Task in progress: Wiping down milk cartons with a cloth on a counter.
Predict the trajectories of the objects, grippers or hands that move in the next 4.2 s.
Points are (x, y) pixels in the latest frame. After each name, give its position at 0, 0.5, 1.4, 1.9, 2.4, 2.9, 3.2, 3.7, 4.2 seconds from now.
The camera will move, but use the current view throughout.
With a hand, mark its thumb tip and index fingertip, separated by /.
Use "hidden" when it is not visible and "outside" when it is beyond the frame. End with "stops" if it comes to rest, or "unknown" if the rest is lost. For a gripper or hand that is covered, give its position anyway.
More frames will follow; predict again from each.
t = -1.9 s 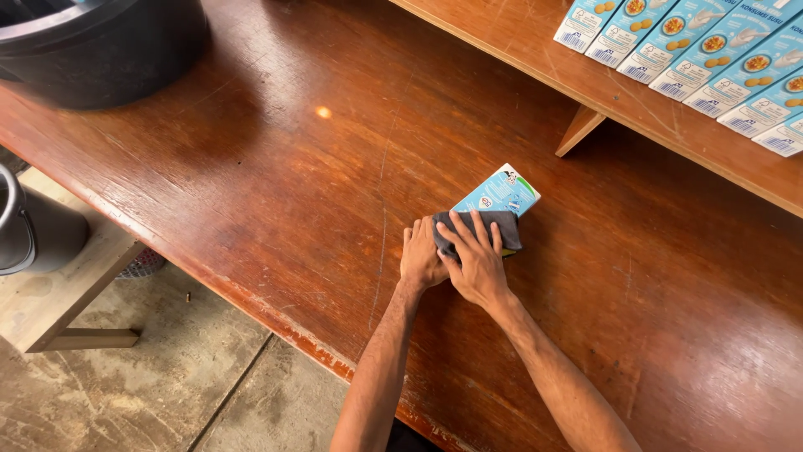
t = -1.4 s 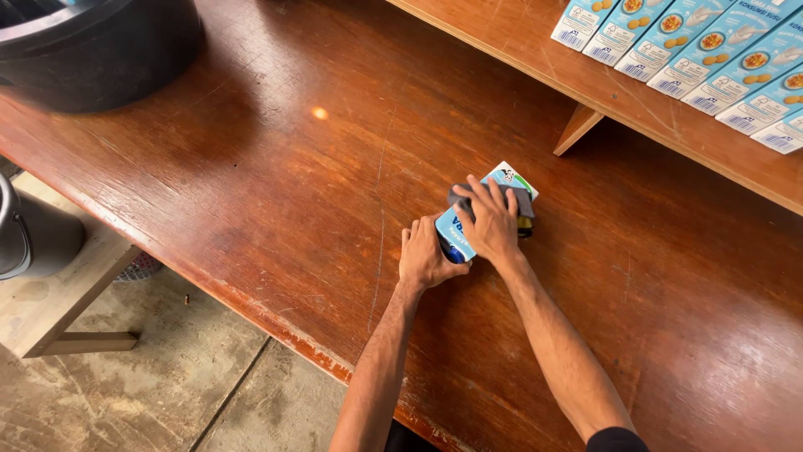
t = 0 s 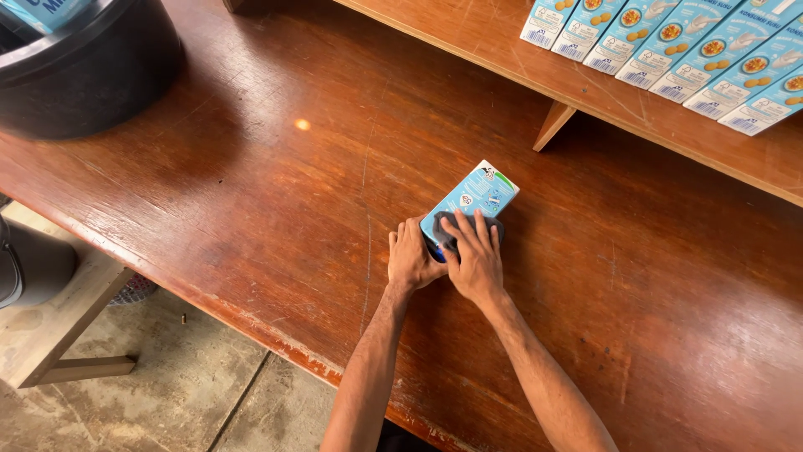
light blue milk carton: (469, 208) (467, 211) (470, 208) (466, 205) (463, 206) (468, 207) (467, 210) (483, 220) (462, 235)
dark gray and yellow cloth: (468, 231) (502, 186) (483, 208) (465, 230) (494, 177) (485, 194) (463, 237) (478, 229) (490, 208)
left hand: (449, 261)/(428, 219) (462, 268)/(428, 221) (463, 268)/(427, 220) (448, 258)/(425, 220) (463, 264)/(425, 217) (464, 267)/(426, 222) (446, 264)/(427, 227) (485, 268)/(456, 211) (471, 192)/(442, 199)
right hand: (442, 247)/(441, 220) (470, 177)/(473, 157) (447, 217)/(451, 190) (438, 251)/(433, 225) (469, 177)/(470, 153) (451, 198)/(451, 178) (431, 261)/(426, 233) (479, 231)/(470, 216) (481, 215)/(484, 180)

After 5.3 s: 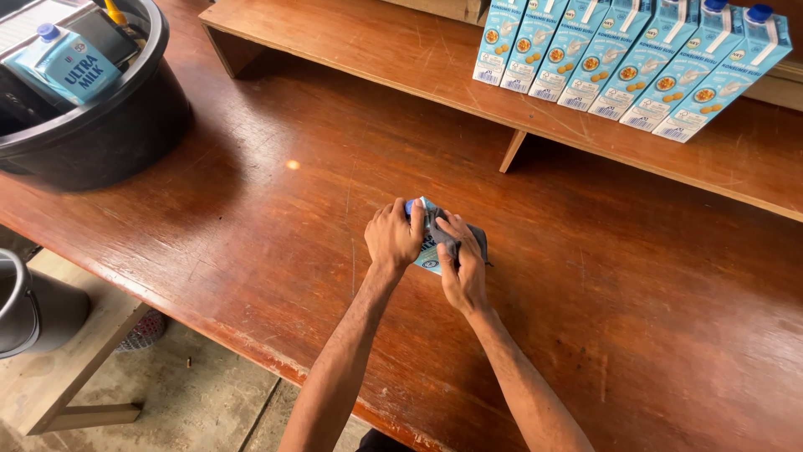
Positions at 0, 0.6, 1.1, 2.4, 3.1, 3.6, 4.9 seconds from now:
dark gray and yellow cloth: (459, 237) (476, 260) (454, 231) (438, 236) (464, 267) (443, 224) (460, 235)
left hand: (420, 202)/(408, 214) (439, 209)/(420, 218) (430, 205)/(419, 215) (433, 205)/(422, 212) (437, 208)/(428, 212) (441, 200)/(432, 208) (450, 193)/(439, 200)
right hand: (442, 243)/(438, 219) (475, 254)/(472, 244) (440, 228)/(440, 205) (429, 234)/(439, 214) (471, 252)/(469, 250) (434, 225)/(447, 201) (450, 234)/(475, 218)

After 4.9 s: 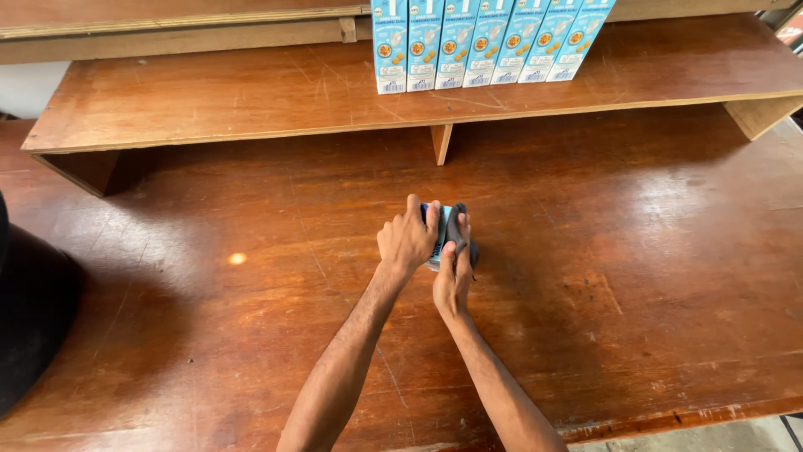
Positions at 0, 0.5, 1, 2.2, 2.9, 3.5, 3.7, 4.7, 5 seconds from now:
light blue milk carton: (437, 237) (430, 225) (422, 224) (423, 225) (431, 223) (440, 222) (446, 227) stops
dark gray and yellow cloth: (459, 237) (452, 233) (438, 248) (450, 248) (442, 204) (460, 238) (457, 257) (460, 231) (465, 224)
left hand: (436, 204)/(421, 215) (415, 189)/(406, 197) (406, 187)/(398, 196) (406, 188)/(400, 198) (419, 183)/(409, 193) (433, 180)/(421, 192) (444, 182)/(434, 191) (442, 173)/(436, 185) (449, 172)/(449, 189)
right hand: (451, 242)/(463, 216) (451, 224)/(443, 231) (444, 223)/(430, 233) (457, 236)/(447, 244) (435, 169)/(429, 182) (464, 225)/(456, 232) (476, 239)/(460, 241) (465, 218)/(450, 233) (460, 217)/(460, 198)

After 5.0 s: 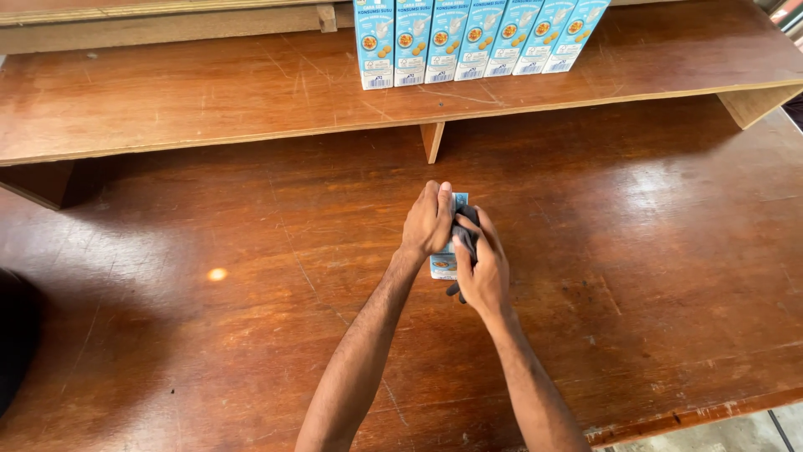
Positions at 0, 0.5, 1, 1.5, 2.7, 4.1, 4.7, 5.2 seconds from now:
light blue milk carton: (447, 237) (466, 240) (462, 243) (464, 241) (471, 244) (457, 244) (465, 251) (467, 254)
dark gray and yellow cloth: (465, 244) (493, 225) (482, 256) (480, 259) (499, 218) (494, 251) (490, 234) (489, 246)
left hand: (446, 184)/(445, 201) (460, 181)/(461, 201) (458, 189)/(457, 203) (454, 186)/(459, 201) (461, 188)/(464, 202) (441, 190)/(448, 196) (460, 202)/(447, 203) (465, 204)/(456, 205)
right hand: (461, 236)/(460, 214) (474, 195)/(475, 181) (478, 256)/(472, 228) (481, 273)/(473, 251) (477, 183)/(486, 198) (491, 258)/(474, 239) (478, 230)/(467, 212) (487, 253)/(470, 239)

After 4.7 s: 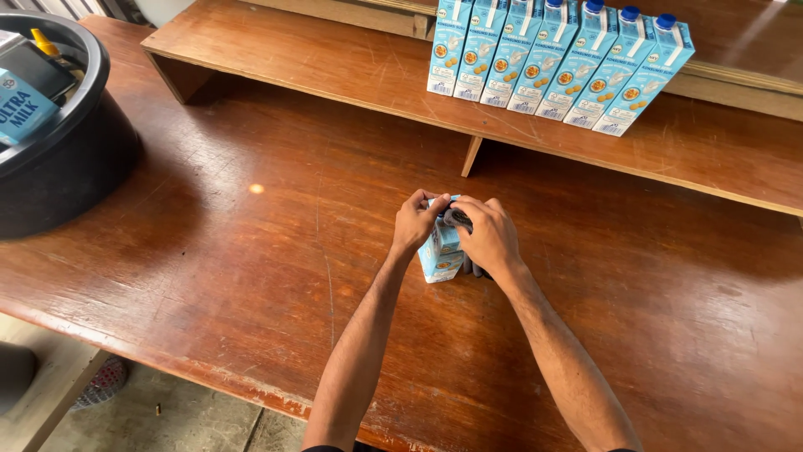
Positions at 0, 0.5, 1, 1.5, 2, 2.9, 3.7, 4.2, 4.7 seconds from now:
dark gray and yellow cloth: (467, 235) (457, 240) (460, 245) (470, 250) (462, 253) (483, 240) (467, 248) (476, 247) (483, 222)
left hand: (450, 197)/(443, 198) (453, 199)/(449, 200) (454, 199)/(449, 199) (456, 200)/(451, 201) (455, 201)/(451, 203) (457, 199)/(455, 202) stops
right hand: (458, 227)/(452, 208) (454, 247)/(441, 227) (454, 255)/(439, 243) (464, 256)/(443, 248) (449, 240)/(440, 222) (472, 227)/(461, 211) (459, 249)/(444, 236) (466, 225)/(462, 207) (466, 195)/(466, 185)

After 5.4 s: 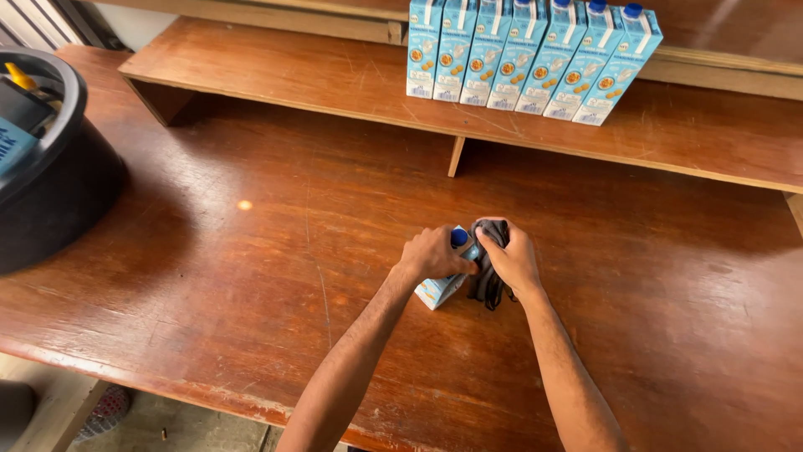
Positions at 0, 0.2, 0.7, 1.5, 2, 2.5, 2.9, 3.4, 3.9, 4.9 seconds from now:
light blue milk carton: (445, 270) (443, 270) (446, 272) (405, 275) (391, 293) (415, 284) (420, 277) stops
dark gray and yellow cloth: (491, 260) (486, 257) (488, 255) (438, 250) (418, 278) (442, 277) (431, 271) (418, 269) (465, 264) (453, 261)
left hand: (480, 270)/(452, 242) (480, 273)/(453, 248) (480, 268)/(454, 250) (392, 283)/(381, 242) (376, 310)/(361, 273) (390, 306)/(378, 280) (394, 303)/(374, 266) (395, 303)/(377, 269) (398, 303)/(381, 274) (399, 300)/(380, 277)
right hand: (478, 227)/(480, 221) (467, 228)/(468, 214) (467, 229)/(465, 220) (427, 233)/(426, 219) (378, 299)/(369, 279) (411, 303)/(399, 280) (399, 299)/(383, 280) (385, 294)/(374, 257) (435, 265)/(435, 238) (428, 279)/(422, 244)

